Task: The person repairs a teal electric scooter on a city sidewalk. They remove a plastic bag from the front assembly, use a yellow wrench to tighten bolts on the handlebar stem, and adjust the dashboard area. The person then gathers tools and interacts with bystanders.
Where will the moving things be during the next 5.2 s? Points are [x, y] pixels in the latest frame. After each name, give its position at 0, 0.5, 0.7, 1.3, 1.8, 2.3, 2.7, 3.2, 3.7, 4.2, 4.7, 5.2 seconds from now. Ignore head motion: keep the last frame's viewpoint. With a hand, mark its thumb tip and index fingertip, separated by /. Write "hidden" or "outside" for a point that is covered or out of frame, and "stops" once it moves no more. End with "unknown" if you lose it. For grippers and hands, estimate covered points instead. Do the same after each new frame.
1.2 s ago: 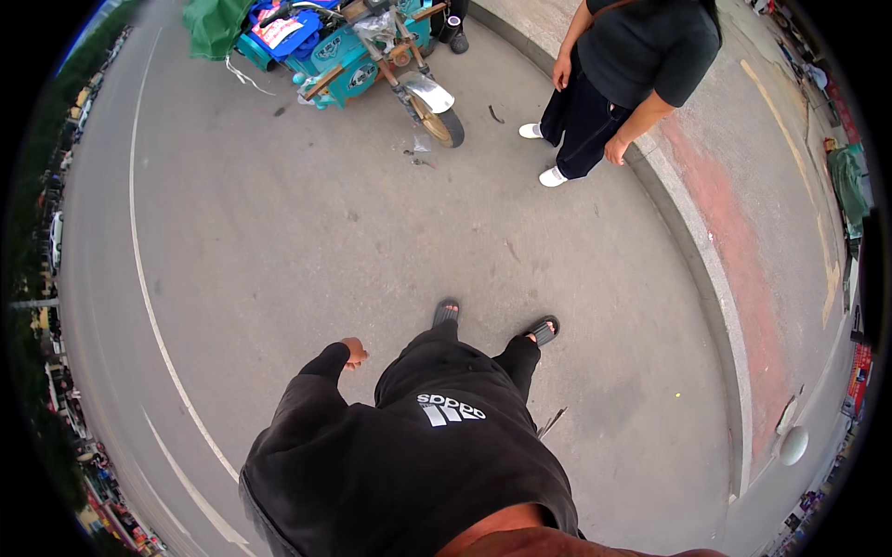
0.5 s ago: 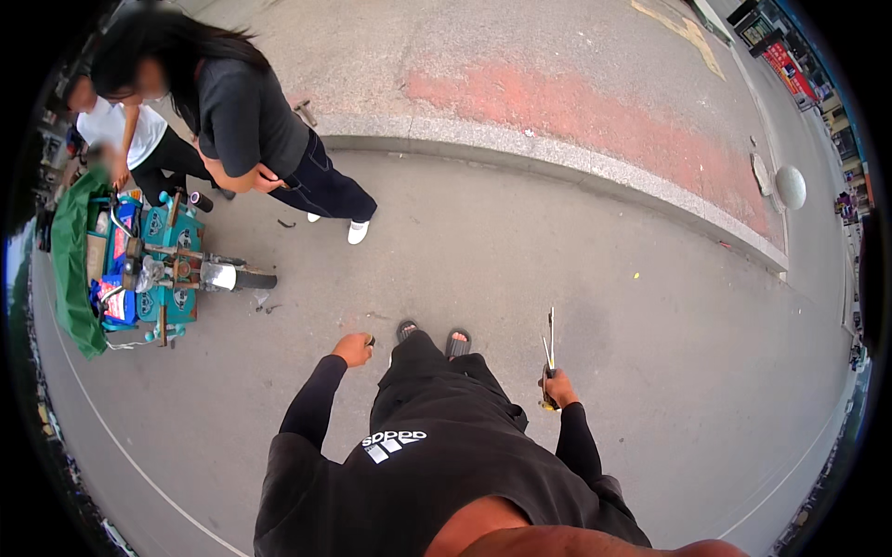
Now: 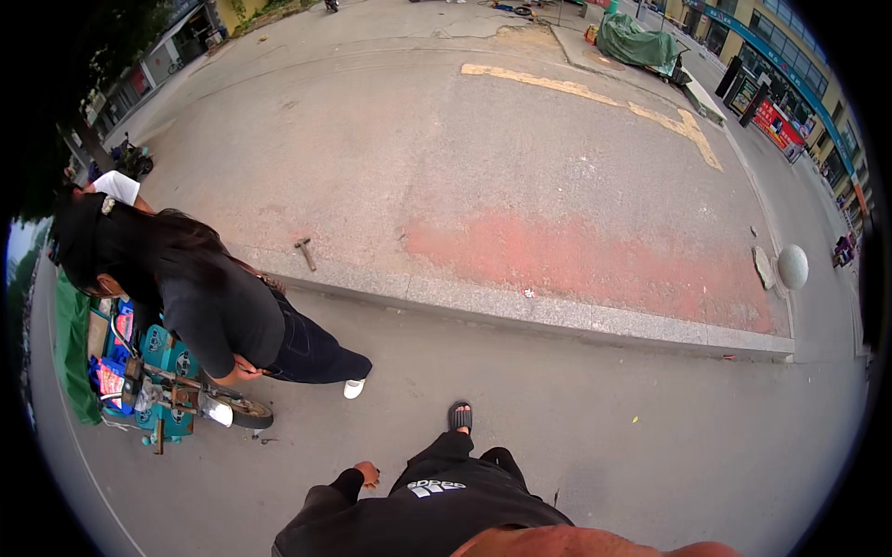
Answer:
ball-peen hammer with wooden handle: [305, 252] [305, 252] [305, 252] [305, 252] [305, 252] [305, 252] [305, 252] [305, 252] [305, 252] [307, 262] [313, 244] [292, 207]
bundle of wrenches and yellow-handled tools: [556, 499] [584, 400] [586, 341] [549, 191] [519, 158] [491, 130] [428, 114] [335, 114] [302, 161] [316, 194] [309, 186] [335, 140]
small roll of yellow tape: hidden hidden hidden hidden hidden hidden hidden hidden [314, 225] [301, 274] [312, 258] hidden
left hand: [375, 475]/[371, 478] [430, 285]/[436, 286] [417, 278]/[418, 284] [463, 334]/[457, 349] [401, 236]/[399, 239] [372, 164]/[365, 167] [434, 244]/[437, 246] [275, 188]/[277, 187] [319, 212]/[317, 219] [314, 260]/[306, 267] [314, 247]/[317, 254] [303, 201]/[304, 209]
right hand: [526, 524]/[530, 525] [571, 436]/[573, 436] [590, 363]/[592, 365] [554, 200]/[557, 198] [545, 160]/[548, 157] [507, 138]/[510, 136] [439, 116]/[440, 114] [339, 114]/[340, 116] [302, 162]/[305, 168] [316, 193]/[319, 200] [307, 188]/[312, 194] [340, 139]/[340, 138]

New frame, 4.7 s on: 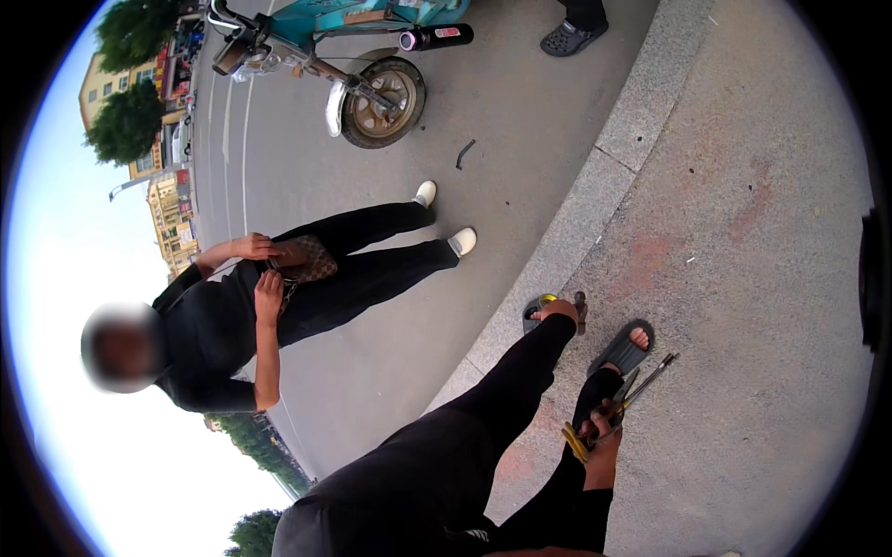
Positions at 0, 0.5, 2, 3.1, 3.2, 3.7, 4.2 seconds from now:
ball-peen hammer with wooden handle: [571, 312] [486, 411] [475, 500] outside outside outside outside
bundle of wrenches and yellow-handled tools: [612, 409] [667, 491] outside outside outside outside outside
small roll of yellow tape: [549, 299] hidden hidden outside outside outside outside
left hand: [560, 315]/[552, 310] [478, 425]/[476, 412] [480, 495]/[476, 492] outside outside outside outside
right hand: [594, 410]/[603, 396] [646, 502]/[661, 497] outside outside outside outside outside

